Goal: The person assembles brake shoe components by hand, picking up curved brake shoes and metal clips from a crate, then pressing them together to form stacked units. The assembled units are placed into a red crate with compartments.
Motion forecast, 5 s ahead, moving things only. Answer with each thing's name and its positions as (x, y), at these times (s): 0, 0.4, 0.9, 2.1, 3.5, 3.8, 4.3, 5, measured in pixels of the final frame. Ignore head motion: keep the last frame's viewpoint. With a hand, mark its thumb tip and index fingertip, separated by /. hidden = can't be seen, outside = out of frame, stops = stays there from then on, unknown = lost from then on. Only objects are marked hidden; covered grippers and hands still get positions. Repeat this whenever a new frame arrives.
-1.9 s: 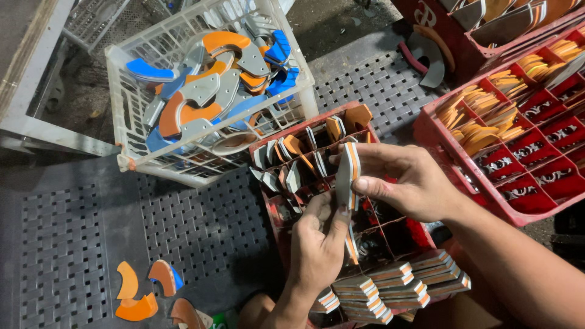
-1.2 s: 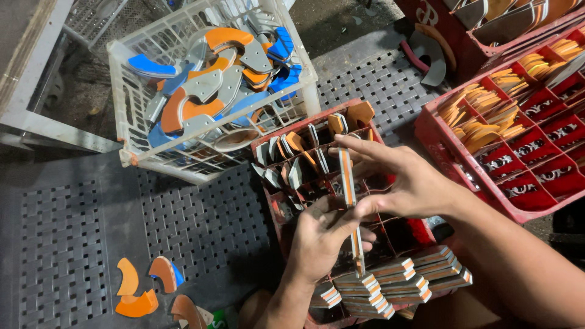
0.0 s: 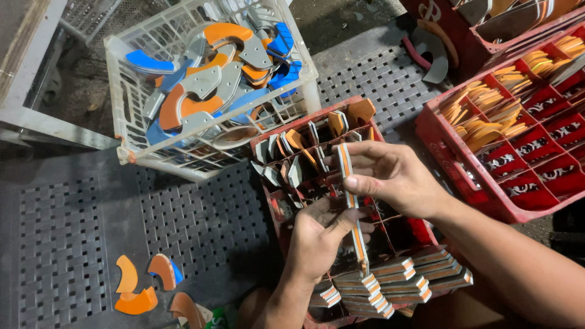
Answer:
grey and orange layered brake shoe stack: (353, 203) (348, 205) (357, 205) (378, 189) (355, 194) (361, 193) (370, 213) (324, 229)
left hand: (355, 210)/(358, 202) (352, 208)/(360, 196) (358, 226)/(373, 215) (387, 225)/(385, 210) (351, 216)/(363, 231) (330, 190)/(355, 206) (358, 207)/(370, 223) (310, 244)/(298, 250)
right hand: (350, 181)/(336, 152) (344, 192)/(338, 138) (358, 206)/(344, 151) (407, 87)/(371, 147) (390, 95)/(369, 153) (413, 88)/(371, 148) (378, 101)/(374, 165) (350, 223)/(343, 209)

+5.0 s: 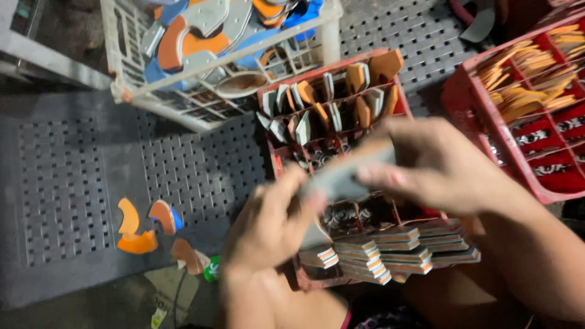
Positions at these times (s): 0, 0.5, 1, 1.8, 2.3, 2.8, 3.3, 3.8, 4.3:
grey and orange layered brake shoe stack: (336, 181) (322, 271) (306, 279) (318, 280) (320, 276) (320, 269) (316, 261) stops
left hand: (319, 196)/(305, 202) (290, 288)/(299, 269) (290, 283)/(290, 263) (297, 286)/(292, 288) (302, 276)/(297, 282) (294, 274)/(294, 280) (295, 267)/(293, 274) (298, 253)/(297, 229) (305, 262)/(298, 233)
right hand: (367, 175)/(359, 161) (364, 294)/(362, 271) (355, 287)/(343, 265) (374, 298)/(347, 285) (367, 293)/(333, 280) (353, 277)/(337, 264) (344, 270)/(330, 250) (343, 274)/(315, 242) (361, 265)/(328, 242)

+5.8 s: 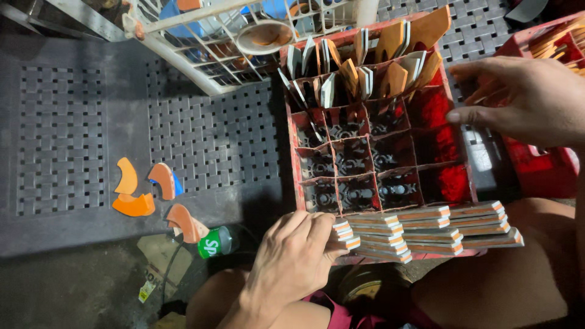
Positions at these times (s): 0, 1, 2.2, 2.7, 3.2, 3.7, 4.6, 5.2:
grey and orange layered brake shoe stack: (336, 243) (355, 238) stops
grey and orange layered brake shoe stack: (425, 71) (443, 68) (504, 112) (450, 101) (438, 108) (462, 94) (441, 105) (450, 107)
left hand: (341, 251)/(330, 223) (359, 218)/(343, 161) (441, 136)/(441, 89) (428, 137)/(430, 106) (429, 135)/(420, 119) (438, 139)/(444, 125) (428, 133)/(432, 122) (436, 146)/(442, 136)
right hand: (455, 121)/(454, 72) (422, 93)/(427, 51) (526, 141)/(529, 53) (466, 113)/(445, 57) (434, 134)/(442, 27) (457, 109)/(469, 6) (442, 113)/(433, 28) (458, 118)/(461, 41)

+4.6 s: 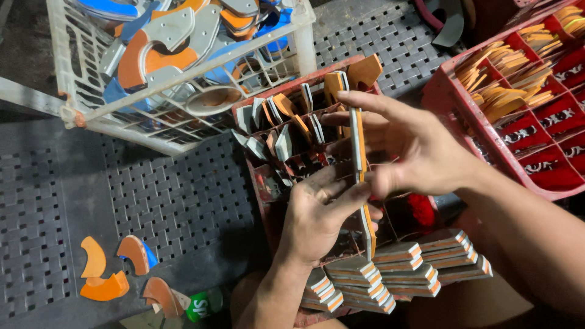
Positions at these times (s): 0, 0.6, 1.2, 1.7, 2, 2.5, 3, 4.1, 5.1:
grey and orange layered brake shoe stack: (361, 178) (369, 178) (372, 171) (372, 171) (377, 170) (376, 170) (393, 175) (307, 153) (347, 157)
grey curved brake shoe piece: (352, 114) (352, 114) (352, 114) (352, 114) (352, 114) (352, 114) (352, 114) (355, 118) (392, 149)
left hand: (364, 190)/(369, 173) (372, 203)/(381, 184) (371, 196)/(380, 178) (374, 199)/(381, 180) (374, 200)/(380, 178) (379, 203)/(383, 184) (385, 212)/(392, 203) (320, 169)/(324, 145) (349, 177)/(348, 152)
right hand: (367, 178)/(345, 97) (383, 179)/(370, 108) (378, 172)/(366, 102) (374, 176)/(360, 108) (388, 172)/(376, 114) (400, 176)/(372, 114) (423, 50)/(410, 130) (354, 138)/(341, 104) (418, 153)/(398, 97)

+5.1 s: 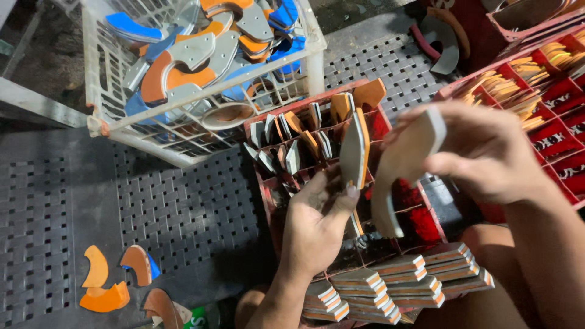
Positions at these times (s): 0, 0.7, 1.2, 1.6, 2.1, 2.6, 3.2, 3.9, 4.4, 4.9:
grey and orange layered brake shoe stack: (354, 169) (367, 174) (368, 178) (371, 183) (371, 189) (371, 188) (367, 189) (385, 191) (363, 173) (352, 178)
grey curved brake shoe piece: (398, 163) (380, 173) (378, 177) (376, 184) (375, 189) (376, 188) (372, 189) (391, 191) hidden hidden
left hand: (356, 189)/(355, 165) (368, 196)/(368, 172) (369, 196)/(370, 173) (375, 205)/(377, 192) (374, 208)/(380, 198) (373, 205)/(372, 193) (371, 211)/(378, 200) (381, 213)/(385, 201) (369, 200)/(365, 175) (319, 190)/(353, 227)
right hand: (422, 166)/(403, 115) (388, 184)/(374, 130) (387, 188)/(370, 135) (380, 188)/(368, 106) (369, 195)/(354, 119) (372, 166)/(350, 142) (364, 201)/(351, 128) (411, 66)/(388, 142) (427, 53)/(369, 121) (417, 72)/(368, 140)

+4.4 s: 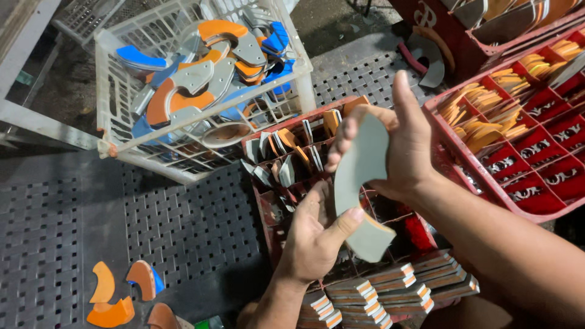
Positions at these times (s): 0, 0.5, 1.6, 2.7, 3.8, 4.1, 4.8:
grey and orange layered brake shoe stack: (355, 183) (344, 188) (328, 210) outside outside stops
left hand: (359, 208)/(357, 185) (313, 199)/(347, 235) (288, 214)/(285, 216) outside (288, 217)/(275, 194) (319, 180)/(310, 146) (317, 172)/(312, 146)
right hand: (407, 72)/(357, 135) (398, 89)/(357, 152) (347, 218)/(360, 208) outside (352, 191)/(335, 144) (332, 169)/(325, 144) (330, 172)/(318, 142)

